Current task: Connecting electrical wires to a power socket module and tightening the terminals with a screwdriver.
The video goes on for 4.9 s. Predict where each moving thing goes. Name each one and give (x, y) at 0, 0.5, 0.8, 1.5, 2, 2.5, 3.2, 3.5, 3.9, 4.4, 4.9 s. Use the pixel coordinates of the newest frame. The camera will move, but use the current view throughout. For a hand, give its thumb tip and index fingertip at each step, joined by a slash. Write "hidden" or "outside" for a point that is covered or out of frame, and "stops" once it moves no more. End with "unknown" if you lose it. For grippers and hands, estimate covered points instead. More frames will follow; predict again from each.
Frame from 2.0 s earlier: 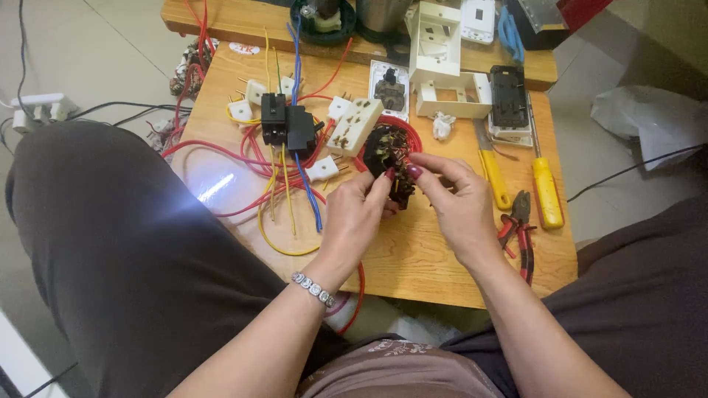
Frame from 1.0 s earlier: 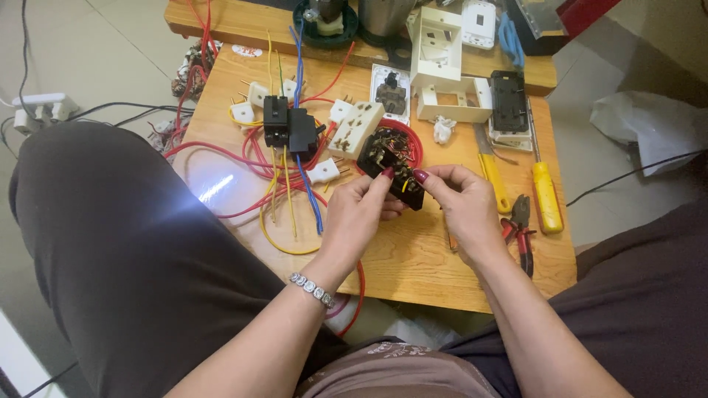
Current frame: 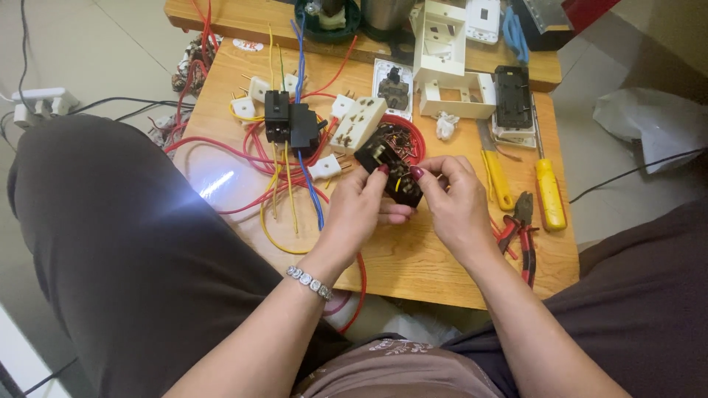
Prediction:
black power socket module: (388, 171) (369, 159) (378, 159) (383, 155) (375, 158) (376, 164) (380, 168) (381, 165) (378, 165) (380, 165) (375, 161)
short yellow wire: (399, 184) (385, 179) (395, 180) (406, 173) (399, 180) (401, 183) (400, 186) hidden hidden hidden hidden
left hand: (382, 166)/(391, 173) (358, 159)/(364, 159) (380, 164)/(381, 165) (390, 173)/(389, 163) (385, 180)/(382, 168) (390, 183)/(388, 175) (398, 187)/(400, 181) (399, 182)/(400, 178) (396, 178)/(395, 180) (396, 184)/(399, 183) (389, 179)/(393, 179)

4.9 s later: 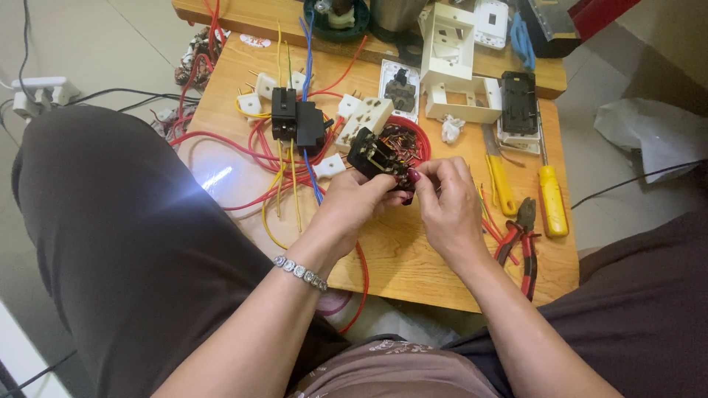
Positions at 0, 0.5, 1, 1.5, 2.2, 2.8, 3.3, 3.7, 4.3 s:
black power socket module: (379, 160) (376, 157) (375, 157) (373, 160) (371, 155) (390, 166) (399, 167) (409, 166) (401, 148)
short yellow wire: hidden hidden hidden hidden hidden (407, 176) (407, 174) (410, 166) (414, 154)
left hand: (393, 178)/(396, 179) (392, 175)/(390, 177) (388, 175)/(389, 180) (390, 175)/(391, 181) (390, 174)/(394, 181) (399, 173)/(397, 180) (394, 169)/(390, 176) (409, 178)/(398, 166) (406, 157)/(361, 138)
right hand: (415, 176)/(417, 176) (414, 177)/(416, 175) (412, 178)/(410, 175) (410, 180)/(409, 177) (405, 183)/(403, 181) (436, 155)/(426, 152) (428, 157)/(425, 152) (431, 157)/(432, 153) (441, 147)/(434, 149)

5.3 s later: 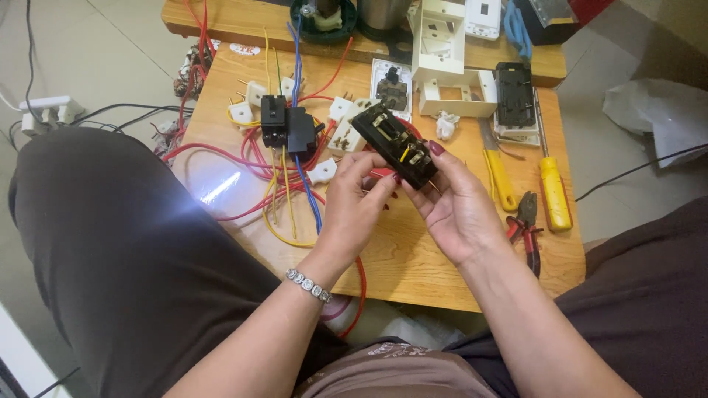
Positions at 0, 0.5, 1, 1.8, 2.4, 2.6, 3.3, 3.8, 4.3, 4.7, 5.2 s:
left hand: (392, 177)/(396, 166) (381, 182)/(388, 154) (387, 168)/(371, 161) (372, 166)/(375, 159) (370, 166)/(377, 162) (368, 164)/(378, 158) (387, 168)/(383, 160) (388, 171)/(384, 158) (385, 172)/(387, 153) (382, 170)/(385, 156) (379, 178)/(385, 168)
right hand: (435, 145)/(428, 148) (435, 147)/(433, 143) (403, 161)/(419, 146) (410, 159)/(425, 144) (408, 162)/(422, 149) (401, 164)/(422, 148) (402, 167)/(422, 153) (403, 165)/(426, 150) (405, 164)/(426, 152) (409, 159)/(427, 150) (410, 168)/(427, 157)

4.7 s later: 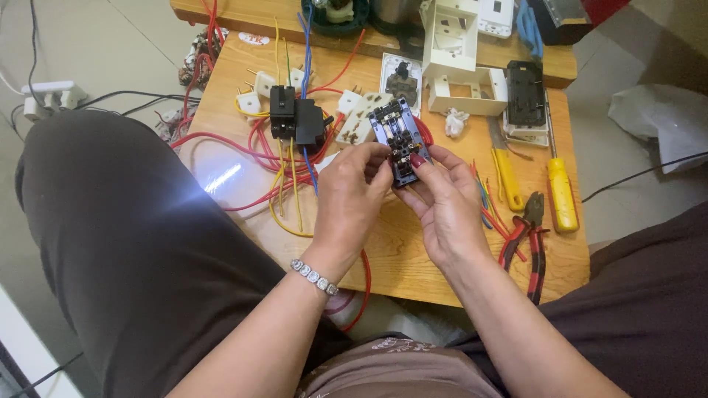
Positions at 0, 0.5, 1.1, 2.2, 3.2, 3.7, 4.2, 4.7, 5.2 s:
black power socket module: (399, 143) (400, 150) (394, 157) (395, 155) (388, 159) (380, 159) (375, 157) (371, 158) (367, 163)
short yellow wire: (410, 149) (410, 157) (404, 162) hidden hidden hidden hidden hidden hidden
left hand: (387, 167)/(390, 152) (383, 174)/(389, 165) (381, 172)/(387, 163) (384, 167)/(396, 155) (385, 157)/(387, 157) (377, 159)/(375, 157) (368, 163)/(361, 167) (363, 167)/(348, 151) (360, 171)/(352, 152)
right hand: (414, 156)/(431, 147) (414, 166)/(431, 154) (419, 164)/(427, 151) (426, 163)/(429, 155) (416, 160)/(422, 154) (406, 158)/(416, 153) (393, 165)/(409, 155) (388, 168)/(405, 155) (384, 175)/(398, 160)

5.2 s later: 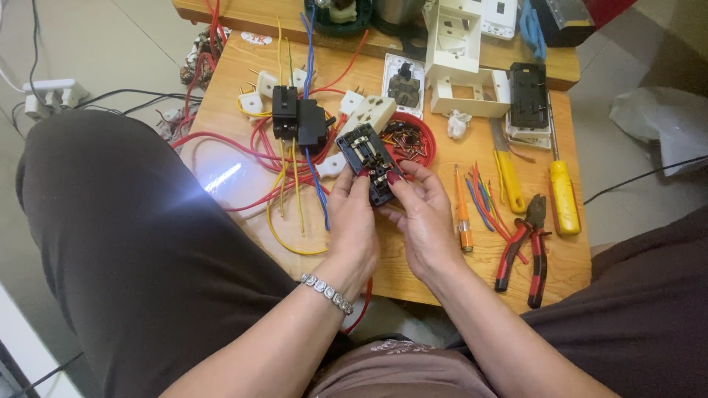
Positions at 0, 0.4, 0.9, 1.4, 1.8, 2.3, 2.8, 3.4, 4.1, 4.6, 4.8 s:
black power socket module: (371, 164) (356, 145) (361, 146) (361, 143) (362, 142) (365, 144) (361, 153) (372, 161) (385, 158) stops
small orange tester screwdriver: (462, 211) (463, 211) (464, 210) (413, 188) (411, 186) (410, 183) (408, 181) (425, 178) (434, 175) (441, 173) (441, 173)
short yellow wire: hidden hidden hidden hidden hidden hidden hidden (372, 168) (385, 162) stops
left hand: (363, 172)/(355, 153) (354, 160)/(341, 132) (357, 159)/(344, 130) (354, 160)/(344, 130) (356, 163)/(350, 129) (362, 165)/(356, 131) (356, 162)/(349, 139) (361, 159)/(355, 147) (362, 159)/(362, 149) (379, 166)/(387, 157) (378, 165)/(384, 158)
right hand: (388, 176)/(401, 161) (434, 175)/(439, 161) (459, 195)/(466, 183) (419, 199)/(406, 182) (416, 199)/(405, 181) (422, 196)/(408, 180) (419, 194)/(418, 183) (408, 178)/(408, 179) (407, 173)/(411, 162) (407, 169)/(415, 157) (410, 169)/(416, 157)

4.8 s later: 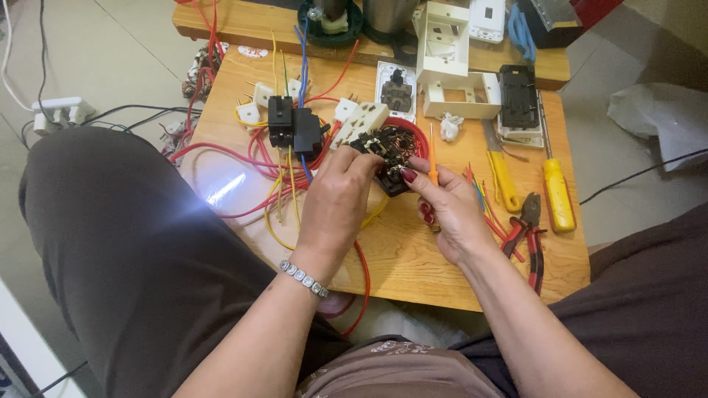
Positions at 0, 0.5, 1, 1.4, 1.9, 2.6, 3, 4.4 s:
black power socket module: (381, 163) (378, 163) (377, 162) (377, 163) (378, 166) (379, 168) (378, 171) (365, 154)
small orange tester screwdriver: (434, 175) (427, 173) (424, 174) (423, 174) (423, 176) (421, 179) (421, 182) (413, 186)
left hand: (373, 168)/(378, 161) (368, 162)/(372, 158) (356, 179)/(366, 165) (358, 174)/(364, 166) (365, 178)/(369, 173) (367, 181)/(369, 179) (368, 180)/(349, 173) (371, 167)/(363, 151)
right hand: (405, 172)/(411, 159) (399, 173)/(405, 159) (394, 177)/(403, 162) (391, 180)/(402, 161) (391, 183)/(400, 163) (391, 188)/(399, 166) (391, 192)/(401, 169) (421, 203)/(410, 175)

